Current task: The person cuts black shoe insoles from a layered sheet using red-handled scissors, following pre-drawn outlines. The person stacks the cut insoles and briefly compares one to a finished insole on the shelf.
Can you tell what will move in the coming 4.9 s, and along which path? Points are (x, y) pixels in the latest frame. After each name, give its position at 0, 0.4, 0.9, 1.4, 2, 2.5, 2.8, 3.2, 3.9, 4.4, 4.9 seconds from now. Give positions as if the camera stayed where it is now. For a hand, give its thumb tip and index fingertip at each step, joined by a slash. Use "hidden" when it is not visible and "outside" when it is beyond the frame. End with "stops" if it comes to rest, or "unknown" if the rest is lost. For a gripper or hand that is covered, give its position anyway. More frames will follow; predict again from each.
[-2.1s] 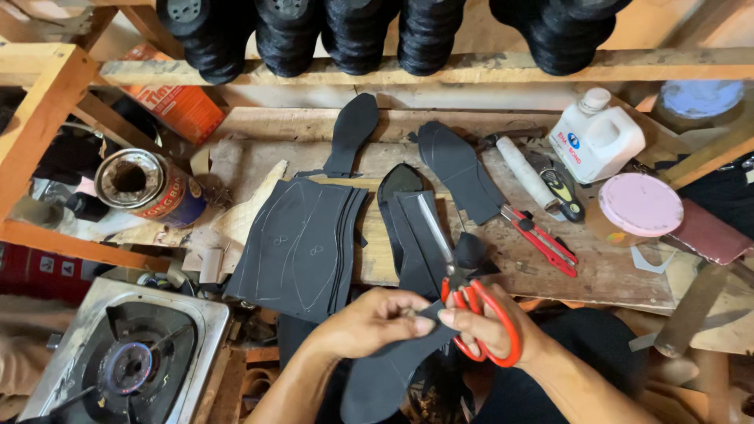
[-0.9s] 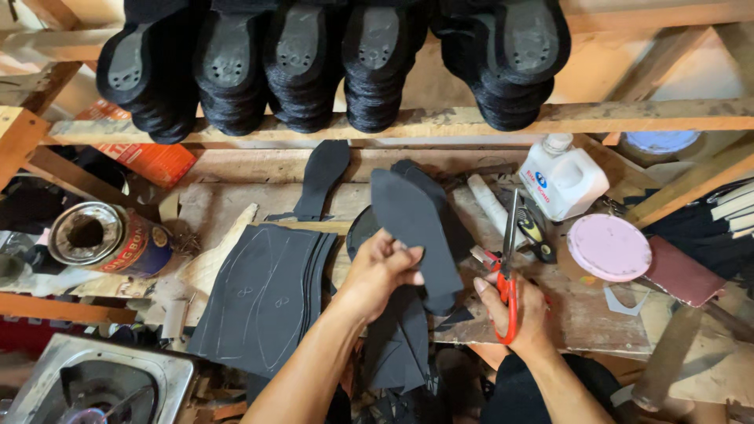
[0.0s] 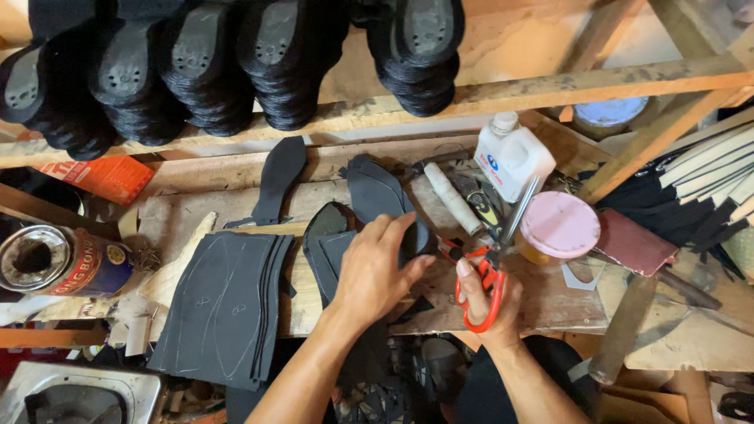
red-handled scissors: (492, 259) (554, 345) (513, 321) (417, 263) (440, 249) (437, 251) (436, 253) (439, 251) (425, 292) (406, 367) (400, 334)
black insole piece with drawn outline: (339, 257) (339, 257) (339, 257) (363, 288) (371, 287) (368, 288) (358, 291) (352, 292) (339, 280) (306, 256) (314, 228)
small black heel block: (415, 239) (524, 266) (539, 279) stops
left hand: (426, 262)/(409, 218) (530, 293)/(526, 239) (435, 310)/(424, 264) (335, 326)/(331, 288) (348, 402)/(358, 377) (342, 342)/(321, 300) (327, 322)/(332, 305) (305, 329)/(315, 307) (349, 341)/(334, 292) (322, 309)/(308, 264) (325, 284)/(316, 239)
right hand: (463, 264)/(460, 278) (509, 313)/(515, 315) (481, 320)/(491, 314) (403, 285)/(421, 283) (417, 270)/(427, 269) (414, 271)/(423, 273) (413, 269)/(422, 272) (416, 270)/(425, 276) (391, 322)/(395, 312) (400, 400)/(404, 379) (395, 367)/(399, 349)

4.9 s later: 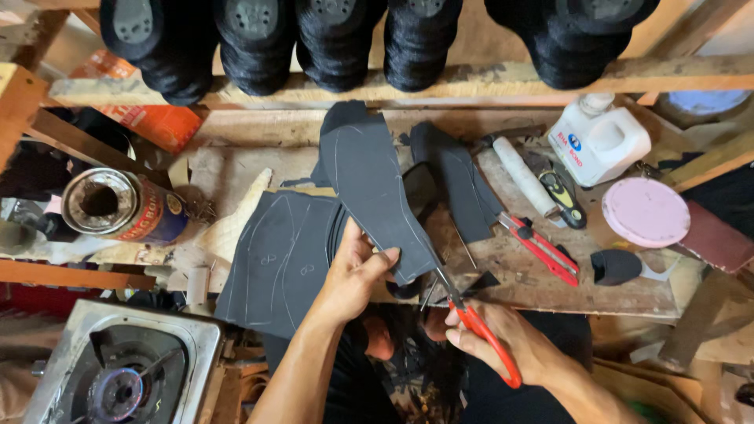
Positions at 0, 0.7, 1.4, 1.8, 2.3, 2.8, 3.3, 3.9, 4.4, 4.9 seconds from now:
red-handled scissors: (459, 306) (468, 335) (473, 351) (471, 351) (478, 362) (473, 356) (474, 358) (476, 365) (478, 369) (484, 379)
black insole piece with drawn outline: (375, 194) (383, 219) (385, 234) (384, 238) (384, 242) (396, 253) (397, 258) (401, 269) (399, 275) (404, 284)
left hand: (395, 253)/(385, 206) (413, 288)/(389, 228) (413, 300)/(394, 246) (412, 304)/(391, 248) (412, 309)/(385, 246) (425, 322)/(402, 261) (426, 326)/(402, 265) (424, 322)/(412, 283) (409, 314)/(395, 271) (419, 322)/(411, 293)
right hand: (456, 337)/(455, 320) (462, 370)/(465, 361) (469, 385)/(472, 372) (468, 388)/(475, 380) (473, 391)/(492, 391) (466, 388)/(474, 382) (471, 389)/(490, 394) (462, 386)/(468, 387) (466, 392)/(474, 393) (463, 387)/(463, 380)

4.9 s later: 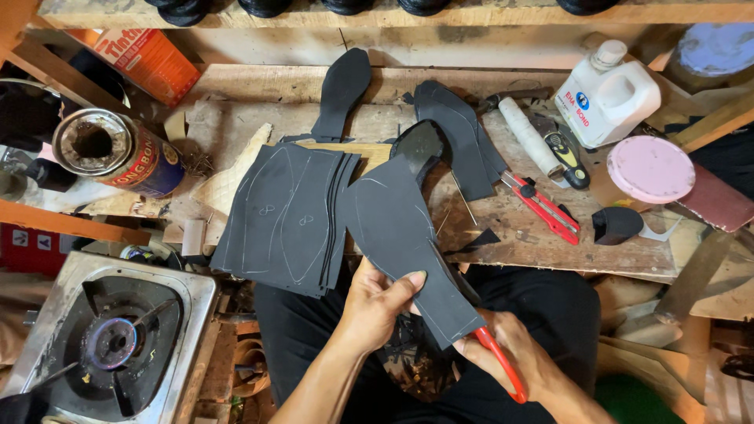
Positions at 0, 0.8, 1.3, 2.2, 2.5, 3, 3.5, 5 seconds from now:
red-handled scissors: (481, 334) (475, 350) (476, 342) (457, 297) (460, 300) (459, 276) (462, 268) (468, 269)
black insole piece with drawn outline: (403, 244) (406, 247) (407, 243) (411, 260) (406, 264) (409, 255) (411, 253) (417, 278)
left hand: (418, 276)/(411, 248) (422, 272)/(418, 250) (418, 257)/(404, 225) (411, 251)/(395, 210) (406, 255)/(393, 215) (407, 226)/(399, 196) (410, 222)/(403, 189) (422, 234)/(425, 208)
right hand: (460, 341)/(459, 336) (446, 338)/(449, 328) (439, 312)/(434, 302) (444, 307)/(435, 308) (455, 322)/(448, 325) (447, 300)/(454, 307) (451, 292)/(463, 304) (456, 292)/(469, 307)

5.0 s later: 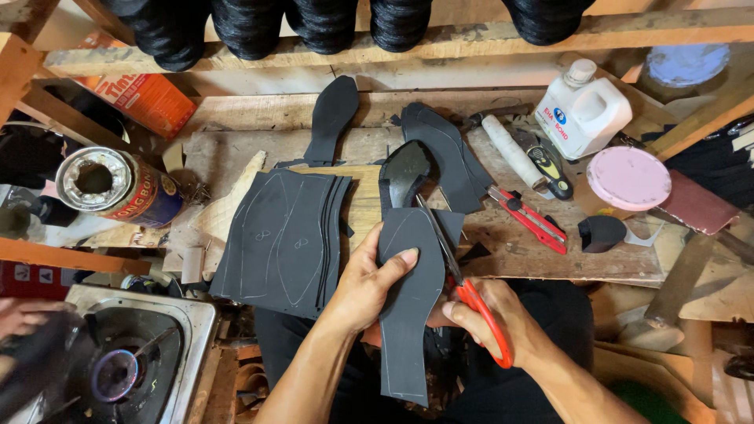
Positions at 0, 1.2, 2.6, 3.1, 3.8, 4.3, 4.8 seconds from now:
red-handled scissors: (461, 283) (462, 279) (455, 278) (460, 284) (466, 296) stops
black insole piece with drawn outline: (410, 294) (396, 310) (356, 235) (359, 236) (360, 233) (362, 226) (365, 226)
left hand: (413, 252)/(414, 226) (413, 270)/(421, 241) (405, 236)/(395, 218) (408, 243)/(403, 227) (409, 248)/(402, 232) stops
right hand: (450, 306)/(464, 320) (457, 308)/(451, 308) (443, 301)/(444, 312) (453, 312)/(454, 321) (457, 325)/(465, 330) (466, 332)/(477, 336) (468, 330)/(468, 337)

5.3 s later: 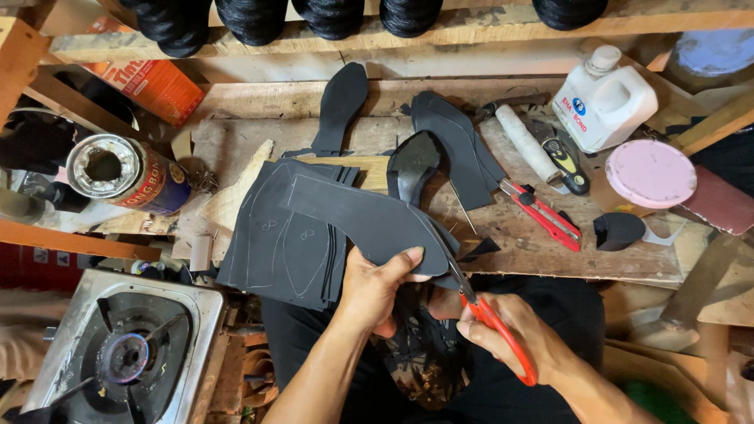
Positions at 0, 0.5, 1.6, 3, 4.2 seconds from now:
black insole piece with drawn outline: (370, 224) (369, 221) (377, 225) (404, 249) (417, 273)
left hand: (415, 250)/(410, 234) (412, 253)/(410, 237) (402, 247)/(382, 211) (412, 252)/(405, 215) (415, 244)/(406, 205)
right hand: (464, 326)/(474, 333) (468, 330)/(493, 339) (461, 326)/(485, 335) (455, 317)/(459, 318) (460, 315)/(458, 311)

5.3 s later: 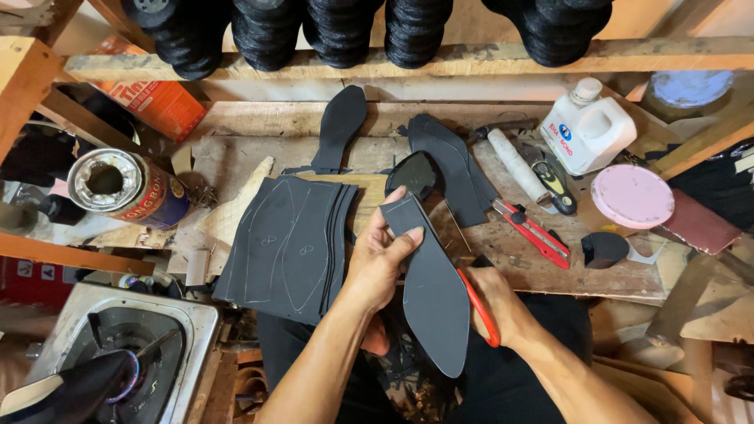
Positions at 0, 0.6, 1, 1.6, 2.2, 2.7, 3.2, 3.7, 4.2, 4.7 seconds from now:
red-handled scissors: (467, 285) (462, 277) (459, 283) (469, 299) (460, 317) (459, 314) (465, 319) (465, 309) (527, 237) (566, 204)
black insole piece with drawn outline: (430, 280) (433, 287) (432, 298) (378, 317) (367, 331) (364, 329) (363, 328) (365, 329) (439, 288) (484, 159)
left hand: (419, 235)/(405, 192) (422, 241)/(412, 198) (423, 254)/(414, 211) (406, 274)/(414, 268) (410, 295)/(416, 292) (407, 294)/(414, 290) (407, 295)/(417, 288) (407, 299)/(416, 291) (410, 243)/(406, 235) (419, 224)/(387, 178)
right hand: (450, 289)/(452, 293) (448, 292)/(452, 295) (449, 297)/(453, 303) (469, 333)/(469, 330) (460, 354)/(462, 338) (460, 347)/(466, 336) (463, 344)/(483, 343) (460, 333)/(484, 341) (502, 266)/(499, 262) (520, 211)/(523, 200)

